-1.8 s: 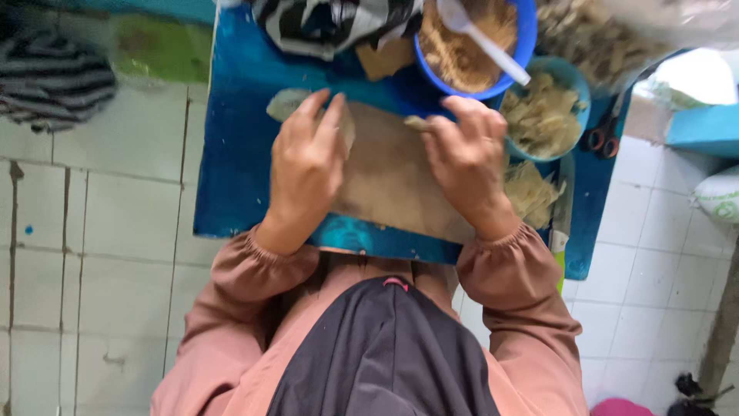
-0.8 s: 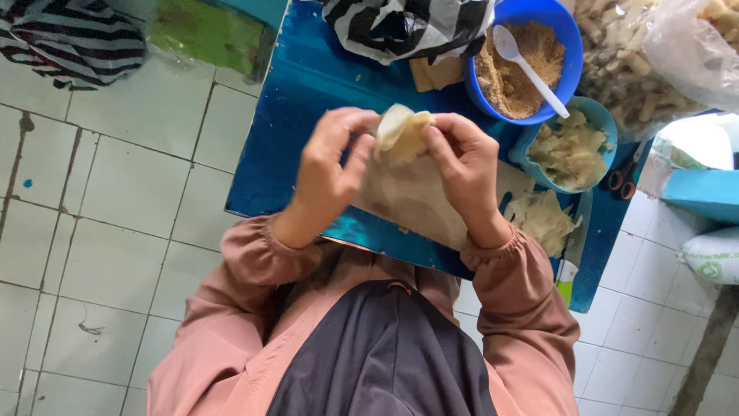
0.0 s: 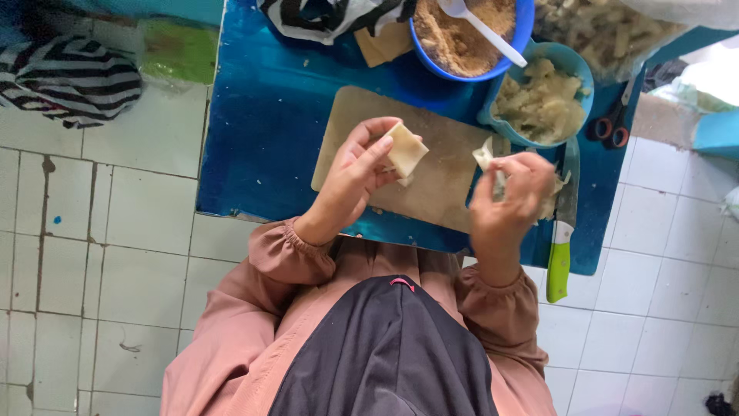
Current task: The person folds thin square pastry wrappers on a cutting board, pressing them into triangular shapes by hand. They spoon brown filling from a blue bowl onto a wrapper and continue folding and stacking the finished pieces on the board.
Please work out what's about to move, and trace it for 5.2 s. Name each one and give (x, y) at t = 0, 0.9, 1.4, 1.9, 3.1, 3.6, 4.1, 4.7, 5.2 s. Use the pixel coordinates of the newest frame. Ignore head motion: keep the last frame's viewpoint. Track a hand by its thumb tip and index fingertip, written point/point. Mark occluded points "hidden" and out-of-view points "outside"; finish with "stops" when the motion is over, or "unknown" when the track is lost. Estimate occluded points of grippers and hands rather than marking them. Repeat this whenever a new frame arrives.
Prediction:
pale yellow pastry wrapper: (404, 149) (443, 181) (427, 208) (445, 205) (430, 157) (450, 172) (464, 172) (404, 152) (432, 176)
pastry wrapper with rounded edge: hidden hidden hidden (375, 186) (332, 139) stops
left hand: (386, 139)/(396, 122) (423, 192)/(429, 169) (422, 216)/(413, 201) (353, 187)/(362, 183) (428, 176)/(423, 146) (415, 161)/(424, 131) (427, 176)/(428, 165) (398, 157)/(402, 147) (424, 180)/(430, 170)
right hand: (488, 166)/(495, 158) (466, 177)/(465, 162) (445, 198)/(442, 196) (464, 206)/(466, 197) (439, 167)/(446, 156) (467, 171)/(464, 167) (482, 171)/(484, 157) (413, 188)/(419, 186) (462, 184)/(461, 161)

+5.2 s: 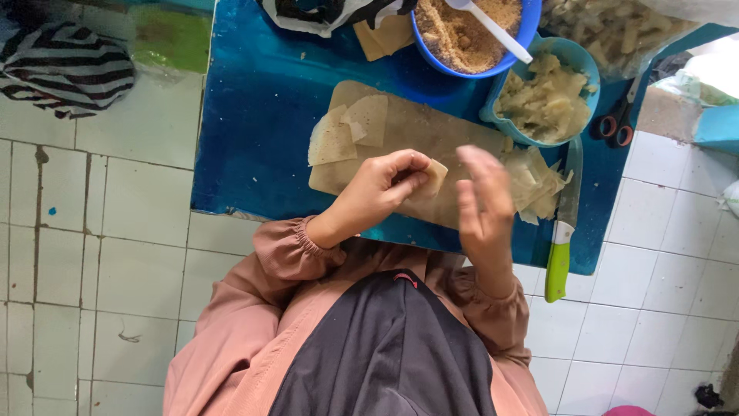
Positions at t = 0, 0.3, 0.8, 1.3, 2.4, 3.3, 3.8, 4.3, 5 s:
pale yellow pastry wrapper: (432, 176) (404, 167) (395, 179) stops
translucent pastry wrapper piece: (367, 119) (367, 119) (386, 127) (406, 163) (416, 217) hidden hidden hidden hidden
left hand: (424, 178)/(430, 168) (387, 165)/(394, 149) (376, 141)/(372, 131) (402, 172)/(409, 145) (404, 214)/(414, 185) (401, 172)/(401, 159) (390, 176)/(374, 153) (392, 173)/(379, 170) (386, 175)/(376, 171)
right hand: (462, 183)/(462, 159) (418, 176)/(426, 161) (401, 166)/(410, 138) (414, 190)/(417, 173) (427, 214)/(426, 191) (487, 121)/(501, 116) (492, 122)/(509, 117) (447, 163)/(448, 151) (434, 180)/(405, 153)

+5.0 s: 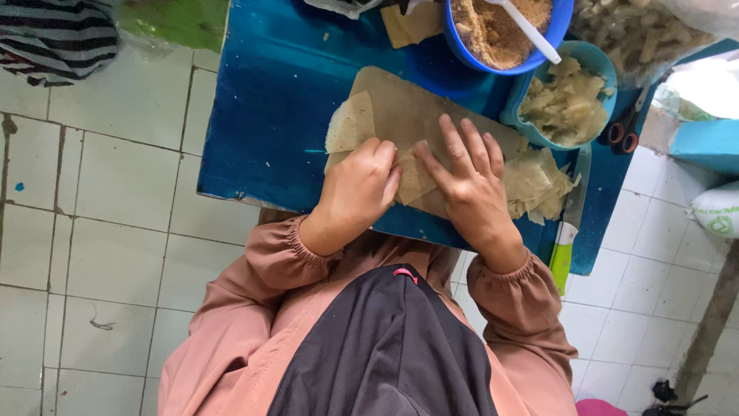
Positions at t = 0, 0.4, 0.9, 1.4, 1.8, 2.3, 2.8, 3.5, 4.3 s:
pale yellow pastry wrapper: (413, 177) (413, 177) (413, 177) (413, 177) (421, 170) (443, 177) (422, 151) stops
translucent pastry wrapper piece: hidden (466, 133) (460, 107) (447, 113) (445, 143) (445, 143) hidden hidden hidden
small torn wrapper piece: hidden hidden hidden hidden hidden hidden (574, 184) (453, 195) (440, 221)
left hand: (400, 168)/(390, 163) (396, 167)/(387, 162) (424, 126)/(427, 105) (416, 143)/(429, 133) (402, 167)/(416, 159) (420, 171)/(426, 159) (410, 145)/(418, 116) (450, 202)/(456, 203) (425, 224)/(432, 204)
right hand: (446, 175)/(419, 147) (492, 142)/(481, 117) (481, 135)/(479, 101) (459, 122)/(469, 84) (452, 183)/(486, 144) (496, 163)/(516, 148) (588, 190)/(662, 187) (485, 200)/(532, 164) (449, 223)/(486, 151)

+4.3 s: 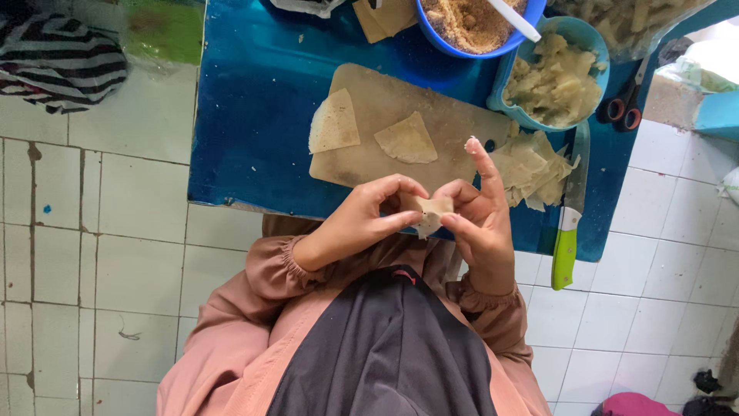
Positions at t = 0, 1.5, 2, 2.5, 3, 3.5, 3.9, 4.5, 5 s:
white plastic spoon: (509, 14) outside outside (459, 148) (429, 174) (477, 6) stops
left hand: (417, 218)/(424, 198) (399, 135)/(389, 132) (393, 141)/(388, 137) (386, 148)/(384, 131) (390, 150)/(387, 136) (393, 153)/(395, 135) (400, 152)/(397, 147) (398, 158)/(412, 146) (399, 157)/(413, 141)
right hand: (440, 215)/(474, 139) (546, 5)/outside outside (504, 154)/(486, 151) (439, 209)/(433, 201) (502, 69)/(521, 48) (429, 156)/(437, 158) (434, 158)/(440, 155) (431, 154)/(446, 139)

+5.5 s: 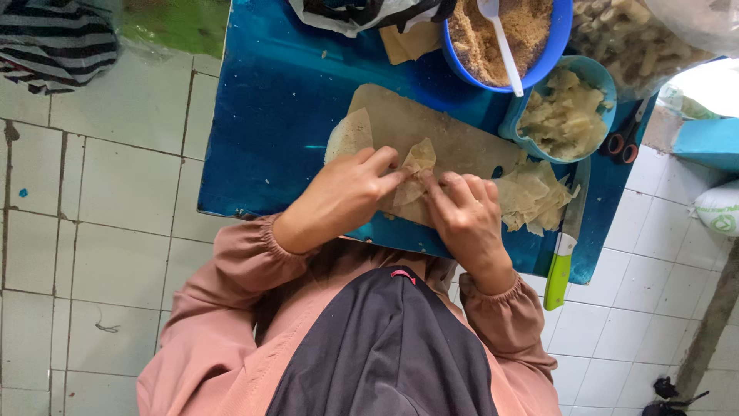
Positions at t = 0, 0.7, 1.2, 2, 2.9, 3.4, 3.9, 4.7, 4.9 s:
pale yellow pastry wrapper: (416, 171) (420, 160) (421, 157) (423, 157) (420, 153) (423, 155) (423, 149) (421, 131) (437, 119)
left hand: (380, 193)/(404, 175) (400, 174)/(403, 169) (392, 177)/(398, 172) (393, 171)/(398, 165) (403, 155)/(397, 148) (398, 159)/(405, 154) (414, 135)/(411, 128) (373, 128)/(386, 87) (347, 132)/(342, 91)
right hand: (430, 198)/(426, 176) (430, 178)/(430, 176) (424, 175)/(425, 170) (426, 180)/(427, 172) (436, 163)/(440, 161) (431, 167)/(438, 161) (437, 156)/(440, 152) (422, 141)/(429, 128) (446, 130)/(450, 122)

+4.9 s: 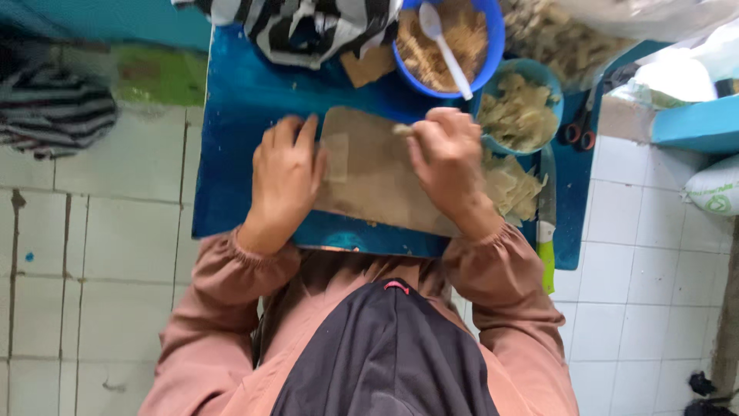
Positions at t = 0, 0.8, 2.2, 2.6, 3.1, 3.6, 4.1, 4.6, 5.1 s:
pastry wrapper with rounded edge: (334, 156) (370, 167) (402, 183) (391, 182) (401, 165) (394, 160) stops
small pale wrapper piece: hidden hidden hidden hidden hidden (437, 196) (399, 177) stops
left hand: (324, 151)/(314, 115) (367, 178)/(365, 153) (387, 189)/(387, 165) (379, 183)/(387, 174) (389, 166)/(383, 148) (424, 208)/(421, 178) (391, 170)/(379, 166) (387, 164)/(385, 148) (377, 172)/(361, 142)
right hand: (413, 138)/(416, 130) (381, 173)/(377, 162) (411, 181)/(413, 166) (414, 185)/(419, 162) (453, 186)/(468, 177) (462, 199)/(453, 192) (411, 166)/(422, 166) (465, 127)/(477, 137) (474, 129)/(490, 130)

